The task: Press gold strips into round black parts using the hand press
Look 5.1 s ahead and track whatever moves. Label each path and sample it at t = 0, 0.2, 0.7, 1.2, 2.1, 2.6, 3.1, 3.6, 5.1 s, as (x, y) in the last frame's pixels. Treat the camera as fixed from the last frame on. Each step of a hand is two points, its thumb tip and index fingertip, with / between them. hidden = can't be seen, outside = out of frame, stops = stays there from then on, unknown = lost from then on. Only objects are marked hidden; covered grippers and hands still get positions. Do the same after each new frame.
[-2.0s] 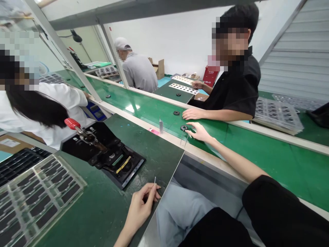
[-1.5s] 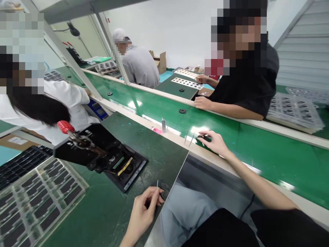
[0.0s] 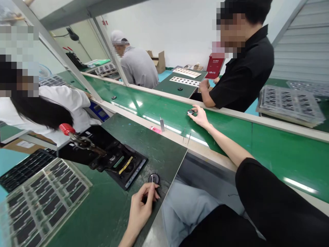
round black part: (192, 112) (194, 106) hidden hidden hidden hidden (170, 159) (209, 120) (252, 139)
thin white-tipped stick: (153, 180) (153, 180) (153, 181) (154, 180) (155, 180) (155, 180) (155, 180) (153, 180) (167, 180)
right hand: (189, 114)/(190, 106) (191, 116)/(198, 95) (184, 168)/(213, 128) (181, 165)/(205, 122) (175, 170)/(190, 127) (173, 161)/(177, 131) (173, 163)/(180, 126) (202, 133)/(216, 113) (170, 175)/(168, 179)

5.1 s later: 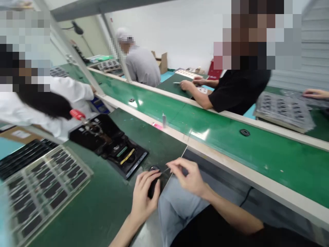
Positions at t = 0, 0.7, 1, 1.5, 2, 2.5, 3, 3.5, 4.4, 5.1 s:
round black part: (154, 171) (160, 176) (160, 178) (160, 180) (152, 173) (152, 172) hidden hidden (151, 181) (151, 180)
thin white-tipped stick: (166, 170) (157, 155) (136, 152) (135, 154) (134, 154) (134, 152) (134, 154) (135, 154) (135, 153) (154, 148)
left hand: (158, 181)/(161, 175) (163, 181)/(163, 170) (164, 181)/(161, 170) (167, 182)/(163, 172) (148, 166)/(156, 166) (147, 167)/(157, 164) (154, 174)/(160, 166) (150, 172)/(153, 167) (163, 185)/(153, 170) (161, 183)/(151, 171)
right hand: (170, 166)/(167, 170) (154, 154)/(154, 155) (131, 152)/(136, 155) (131, 154)/(136, 157) (132, 154)/(135, 157) (131, 154)/(136, 157) (131, 155)/(136, 157) (131, 154)/(135, 157) (132, 154)/(135, 156) (147, 152)/(153, 154)

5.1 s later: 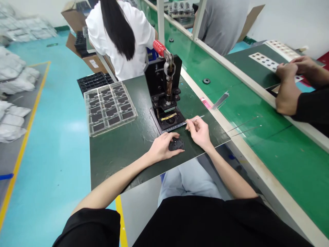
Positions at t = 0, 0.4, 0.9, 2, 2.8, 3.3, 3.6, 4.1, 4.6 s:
thin white-tipped stick: (194, 120) (179, 113) (193, 114) (186, 141) (194, 132) (185, 137) (185, 137) (182, 138) (221, 134)
right hand: (187, 120)/(188, 124) (174, 113)/(177, 119) (184, 114)/(186, 120) (183, 141)/(184, 147) (198, 133)/(191, 128) (188, 136)/(182, 134) (187, 138)/(183, 132) (182, 139)/(183, 144) (224, 135)/(219, 133)

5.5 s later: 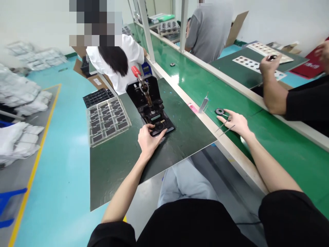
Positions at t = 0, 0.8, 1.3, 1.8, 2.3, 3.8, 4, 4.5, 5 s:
round black part: (158, 128) (160, 127) (160, 127) (161, 127) (162, 127) (232, 101) (233, 102) hidden hidden
round black part: (220, 112) (243, 127) (167, 144) (167, 144) (166, 145) hidden (167, 147) (171, 148) (174, 150)
thin white-tipped stick: (226, 130) (228, 132) (171, 149) (171, 148) hidden (243, 100) (225, 107) (172, 130) (164, 121)
red-handled press lever: (136, 71) (136, 68) (145, 79) (152, 102) (137, 72) stops
left hand: (164, 129)/(154, 128) (138, 55)/(139, 70) (159, 76)/(157, 68) (165, 116)/(167, 112) (134, 54)/(136, 61) (169, 146)/(168, 145) (166, 140)/(165, 143) (177, 153)/(175, 143) (177, 155)/(178, 146)
right hand: (217, 117)/(223, 112) (234, 130)/(245, 126) (165, 148)/(168, 140) (165, 149)/(168, 140) (156, 129)/(165, 123) (240, 98)/(242, 103) (264, 111)/(254, 118) (176, 127)/(173, 131) (163, 118)/(166, 125)

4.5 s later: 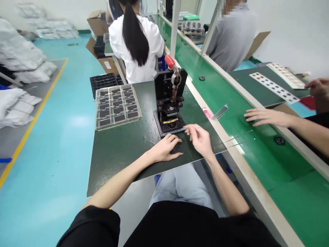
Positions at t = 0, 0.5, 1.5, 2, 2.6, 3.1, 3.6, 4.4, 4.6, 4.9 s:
thin white-tipped stick: (184, 130) (177, 119) (191, 132) (185, 140) (185, 139) (183, 139) (181, 138) (186, 134) (187, 133) (189, 135)
left hand: (183, 154)/(182, 143) (183, 155)/(185, 147) (182, 153)/(181, 142) (178, 151)/(181, 139) (183, 151)/(179, 138) stops
right hand: (190, 127)/(184, 130) (177, 116)/(176, 123) (188, 129)/(187, 138) (184, 138)/(182, 143) (182, 138)/(181, 144) (182, 139)/(179, 142) (179, 138)/(179, 146) (189, 138)/(181, 128) (190, 135)/(186, 130) (188, 136)/(194, 125)

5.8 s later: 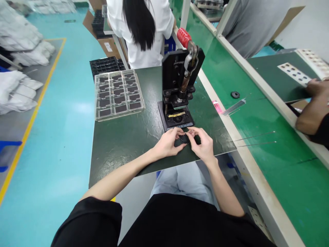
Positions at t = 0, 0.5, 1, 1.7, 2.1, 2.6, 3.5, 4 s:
round black part: (182, 140) (181, 141) (183, 140) (184, 119) (178, 119) stops
thin white-tipped stick: (189, 132) (188, 134) (206, 139) hidden hidden hidden hidden hidden
red-handled press lever: (184, 38) (184, 38) (184, 38) (184, 38) (184, 38) (184, 39) (185, 40) (176, 40)
left hand: (185, 145)/(183, 135) (185, 145)/(183, 136) (188, 146)/(184, 132) (171, 124)/(171, 122) (172, 124)/(171, 122) (176, 126)/(168, 124) (175, 126)/(167, 124) (170, 125)/(165, 123)
right hand: (190, 133)/(187, 131) (187, 135)/(187, 140) (212, 140)/(202, 139) (181, 125)/(183, 115) (209, 100)/(206, 99) unknown

